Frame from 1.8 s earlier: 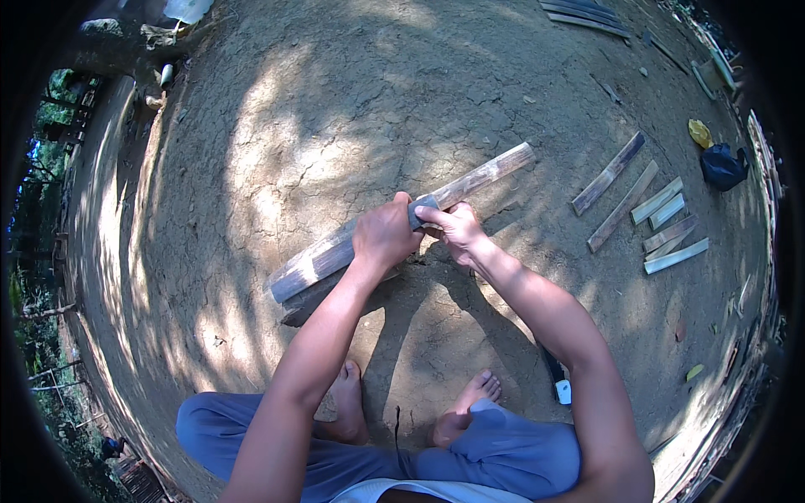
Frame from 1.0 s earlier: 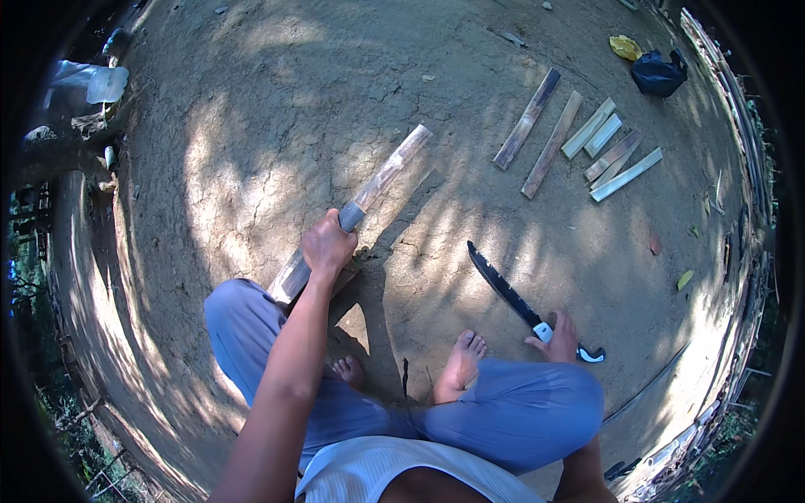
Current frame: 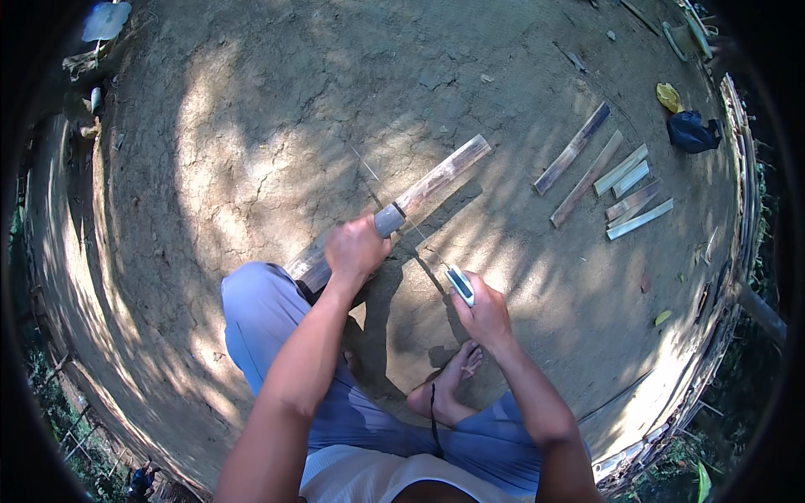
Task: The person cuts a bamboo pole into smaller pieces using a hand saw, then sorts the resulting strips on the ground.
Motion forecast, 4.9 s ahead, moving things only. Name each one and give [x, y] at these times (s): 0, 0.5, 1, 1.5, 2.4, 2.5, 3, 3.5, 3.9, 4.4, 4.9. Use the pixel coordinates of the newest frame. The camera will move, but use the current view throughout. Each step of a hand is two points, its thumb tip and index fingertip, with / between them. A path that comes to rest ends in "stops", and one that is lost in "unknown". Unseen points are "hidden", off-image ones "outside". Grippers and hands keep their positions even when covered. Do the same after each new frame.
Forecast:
hand saw with black and white handle: [434, 249] [442, 270] [417, 230] [433, 259] [449, 292] [437, 271] [458, 299] [599, 314] [627, 375] [606, 347] [420, 340]
mottled tan bamboo strip: [407, 204] [407, 210] [416, 213] [417, 212] [416, 215] [408, 208] [410, 209] [412, 202] [411, 212] [356, 206] [332, 239]
short dark gray bamboo strip: [345, 246] [344, 255] [348, 255] [350, 254] [351, 253] [347, 251] [347, 241] [349, 233] [373, 243] [393, 267] [393, 267]
left hand: [381, 239]/[369, 229] [382, 243]/[368, 231] [386, 245]/[371, 233] [385, 245]/[369, 236] [382, 240]/[370, 231] [380, 240]/[368, 230] [378, 235]/[368, 227] [410, 233]/[384, 212] [429, 221]/[419, 200] [403, 203]/[375, 188] [338, 259]/[321, 249]
right hand: [454, 291]/[462, 272] [470, 315]/[472, 296] [450, 291]/[455, 276] [453, 311]/[457, 293] [462, 326]/[466, 316] [457, 313]/[461, 301] [475, 338]/[479, 319] [556, 310]/[565, 297] [601, 370]/[613, 352] [584, 336]/[597, 319] [467, 325]/[474, 311]

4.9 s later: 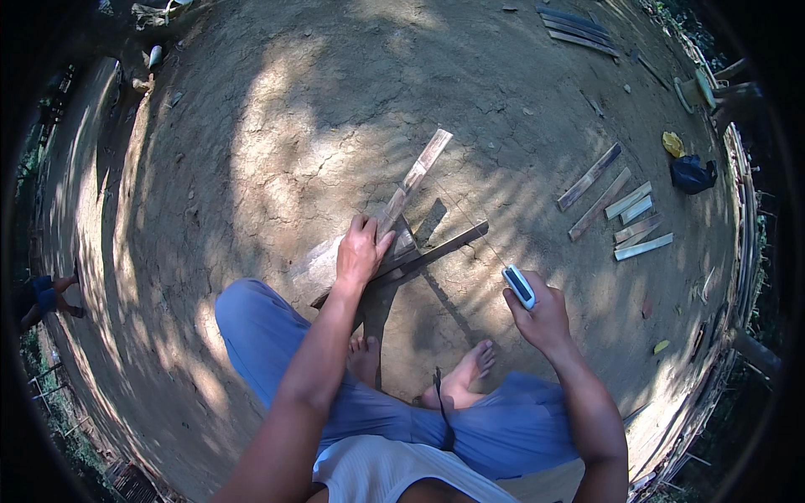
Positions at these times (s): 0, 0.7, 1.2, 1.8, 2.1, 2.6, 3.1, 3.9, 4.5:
hand saw with black and white handle: [498, 255] [442, 268] [432, 276] [434, 302] [446, 324] [442, 319] [445, 316] [413, 271] [423, 277]
mottled tan bamboo strip: [390, 215] [393, 229] stops
left hand: [392, 233]/[377, 224] [367, 207]/[361, 207] [361, 215]/[363, 226] [358, 220]/[360, 228] [354, 218]/[359, 224] stops
right hand: [508, 293]/[515, 281] [452, 307]/[461, 293] [436, 303]/[445, 296] [450, 333]/[457, 326] [452, 352]/[460, 345] [452, 344]/[460, 343] [455, 344]/[462, 347] [427, 308]/[438, 314] [430, 306]/[441, 314]

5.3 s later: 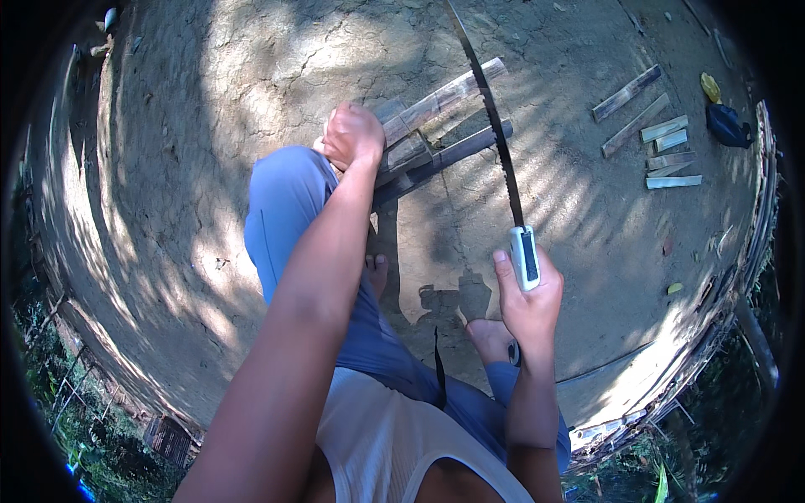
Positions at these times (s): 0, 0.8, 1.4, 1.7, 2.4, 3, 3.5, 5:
hand saw with black and white handle: [512, 195] [489, 233] [447, 177] [443, 165] [428, 142] [434, 150] [492, 137] hidden
mottled tan bamboo strip: [402, 123] [402, 126] [411, 121] [414, 127] [413, 127] [407, 129] [347, 152] [330, 146]
left hand: [353, 109]/[358, 113] [397, 127]/[395, 113] [400, 118]/[368, 111] [401, 125]/[368, 113] [403, 122]/[370, 107] [380, 107]/[374, 120] [378, 109]/[371, 120] [253, 141]/[180, 148]
right hand: [499, 254]/[507, 262] [484, 233]/[496, 243] [447, 228]/[458, 239] [442, 230]/[454, 238] [439, 211]/[451, 221] [442, 219]/[453, 231] [477, 202]/[484, 214] [404, 107]/[391, 84]

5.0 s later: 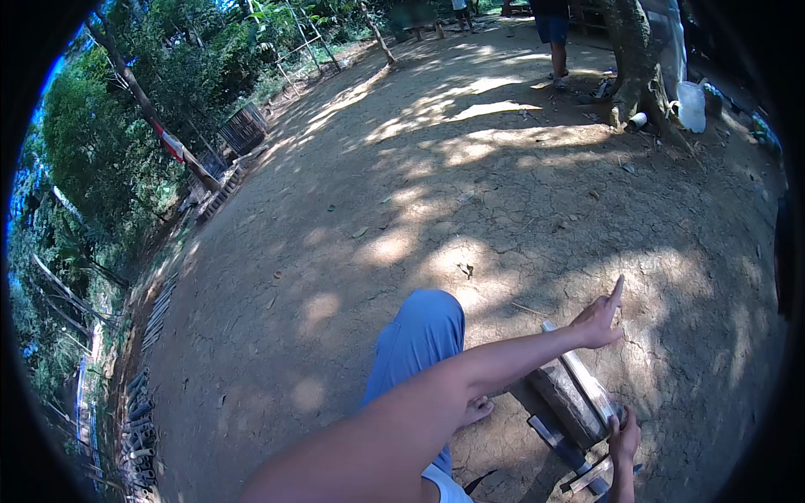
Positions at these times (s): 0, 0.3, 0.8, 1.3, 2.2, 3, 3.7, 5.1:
mottled tan bamboo strip: [581, 375] [586, 374] [594, 385] [608, 385] [629, 347] [635, 344] [642, 351] outside
left hand: [614, 329]/[617, 274] [439, 109]/[396, 114] [587, 389]/[615, 366] [600, 373]/[621, 344] [630, 261]/[623, 240] [639, 253]/[644, 258] [648, 281]/[647, 285] [608, 384]/[643, 364]
right hand: [614, 420]/[627, 407] [615, 425]/[630, 413] [604, 428]/[614, 419] [605, 419]/[602, 424] [597, 421]/[605, 415] [597, 422]/[607, 416] [609, 412]/[613, 415] outside

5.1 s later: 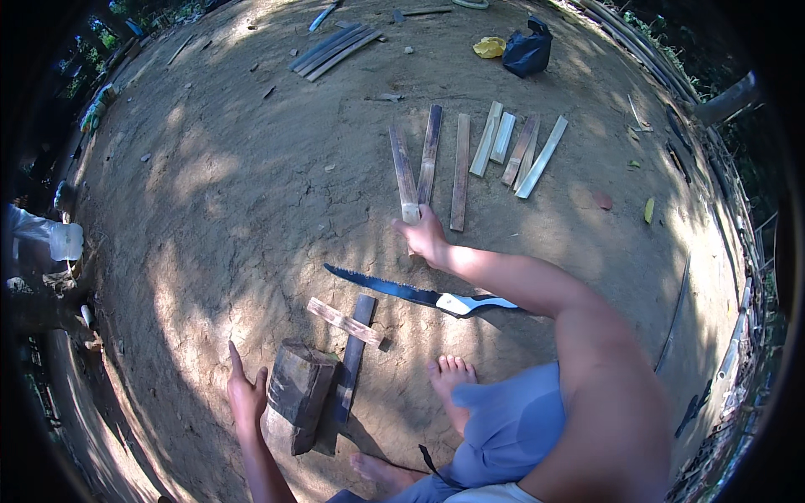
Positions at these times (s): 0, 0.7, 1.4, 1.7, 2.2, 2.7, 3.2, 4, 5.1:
mottled tan bamboo strip: [404, 176] [408, 155] stops
plain brown bamboo strip: [460, 172] [456, 166] [443, 154] stops
left hand: [266, 376]/[231, 344] [284, 363]/[268, 357] stops
right hand: [391, 221]/[408, 215] [445, 198]/[462, 172] [437, 182]/[456, 161] [440, 196]/[445, 172] [435, 194]/[444, 173] [431, 197]/[444, 173] [429, 191]/[442, 174] [401, 214]/[399, 187] [401, 200]/[413, 170]

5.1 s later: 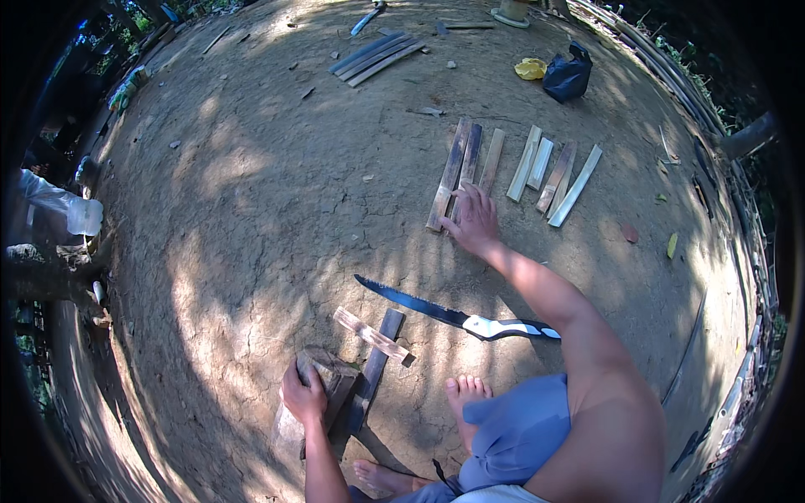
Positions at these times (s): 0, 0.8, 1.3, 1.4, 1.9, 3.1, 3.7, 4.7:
mottled tan bamboo strip: [449, 175] [449, 175] [449, 175] [449, 175] [449, 175] [439, 165] [355, 187] [234, 413]
long dark bamboo strip: [687, 350] [687, 350] [687, 350] [687, 350] [692, 379] [718, 360] [605, 201] [294, 361]
left hand: [308, 367]/[294, 360] [329, 345]/[317, 336] [317, 336]/[310, 332] [307, 331]/[301, 329] [338, 308]/[323, 295] [435, 208]/[425, 197] [362, 275]/[347, 250] [240, 451]/[206, 444]
right hand: [442, 220]/[456, 191] [472, 236]/[487, 213] [515, 424]/[512, 416] [516, 455]/[526, 442] [636, 457]/[646, 459] [705, 366]/[697, 362] [690, 181]/[662, 160] [405, 356]/[425, 332]

